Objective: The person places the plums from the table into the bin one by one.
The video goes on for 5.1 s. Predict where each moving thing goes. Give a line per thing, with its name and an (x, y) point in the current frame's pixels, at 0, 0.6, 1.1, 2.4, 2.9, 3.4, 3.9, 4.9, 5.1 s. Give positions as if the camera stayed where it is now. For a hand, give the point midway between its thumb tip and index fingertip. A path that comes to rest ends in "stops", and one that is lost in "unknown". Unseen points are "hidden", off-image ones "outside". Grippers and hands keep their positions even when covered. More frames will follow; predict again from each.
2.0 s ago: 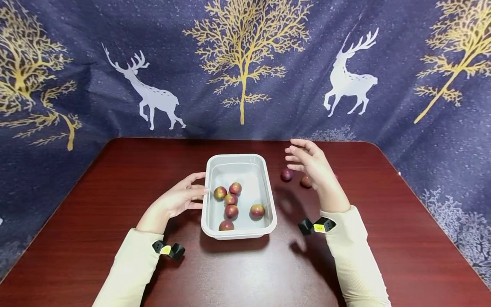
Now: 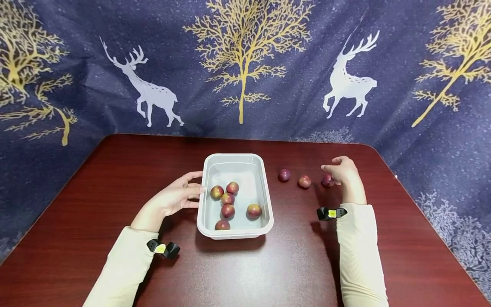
dark purple plum: (328, 181) (328, 181) (327, 182) (319, 167) (316, 160) (293, 158) (277, 163) (255, 159) (250, 163)
right hand: (329, 164) (330, 170) (327, 174) (319, 161) (318, 154) (296, 151) (279, 155) (258, 151) (252, 155)

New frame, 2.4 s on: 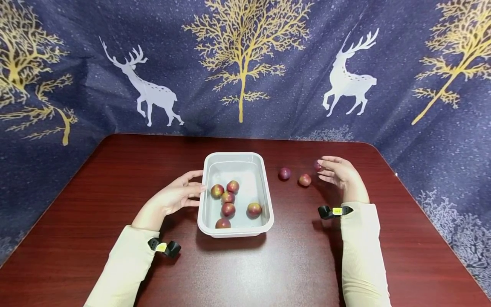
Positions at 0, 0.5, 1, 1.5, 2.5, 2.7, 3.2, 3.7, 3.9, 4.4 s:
dark purple plum: (319, 165) (316, 158) (293, 157) (277, 161) (256, 158) (250, 162) (246, 168) (243, 179) (241, 182) (239, 190)
right hand: (318, 159) (318, 152) (296, 149) (279, 153) (258, 149) (252, 153) (245, 161) (238, 173) (236, 176) (233, 185)

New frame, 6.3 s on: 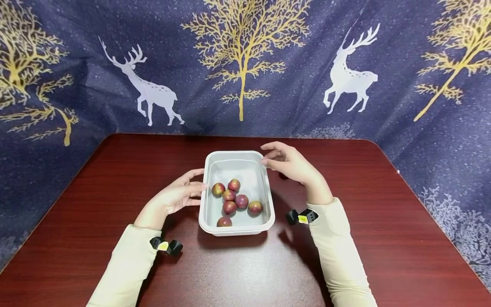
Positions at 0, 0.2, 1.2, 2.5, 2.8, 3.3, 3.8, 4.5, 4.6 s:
reddish plum: (305, 178) (305, 178) (305, 178) (305, 178) (306, 177) (303, 176) (298, 170) (300, 157) (300, 154)
right hand: (261, 156) (270, 153) (302, 150) (304, 166) (301, 171) (298, 170) (297, 163) (301, 149) (300, 148)

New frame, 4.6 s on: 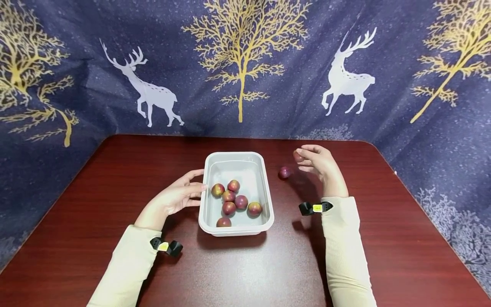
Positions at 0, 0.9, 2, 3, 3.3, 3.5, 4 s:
reddish plum: (298, 155) (268, 156) (233, 171) (235, 183) (242, 177) stops
right hand: (299, 149) (268, 150) (232, 169) (232, 179) (233, 177) (233, 175) (238, 167)

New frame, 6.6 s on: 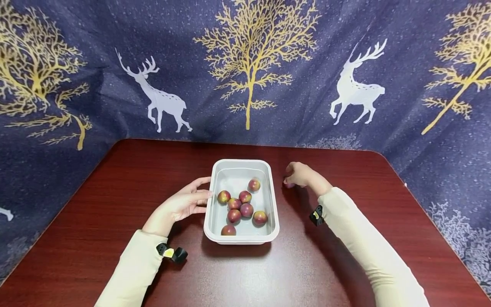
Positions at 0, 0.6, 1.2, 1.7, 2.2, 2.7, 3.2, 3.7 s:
dark purple plum: (289, 182) (290, 182) (291, 174) (291, 171) (289, 165) (281, 167) (269, 173) (262, 179)
left hand: (211, 187) (211, 186) (214, 187) (216, 187) (220, 186) (224, 184) (229, 184) (231, 181)
right hand: (286, 177) (285, 176) (289, 168) (290, 164) (286, 158) (277, 160) (265, 167) (257, 173)

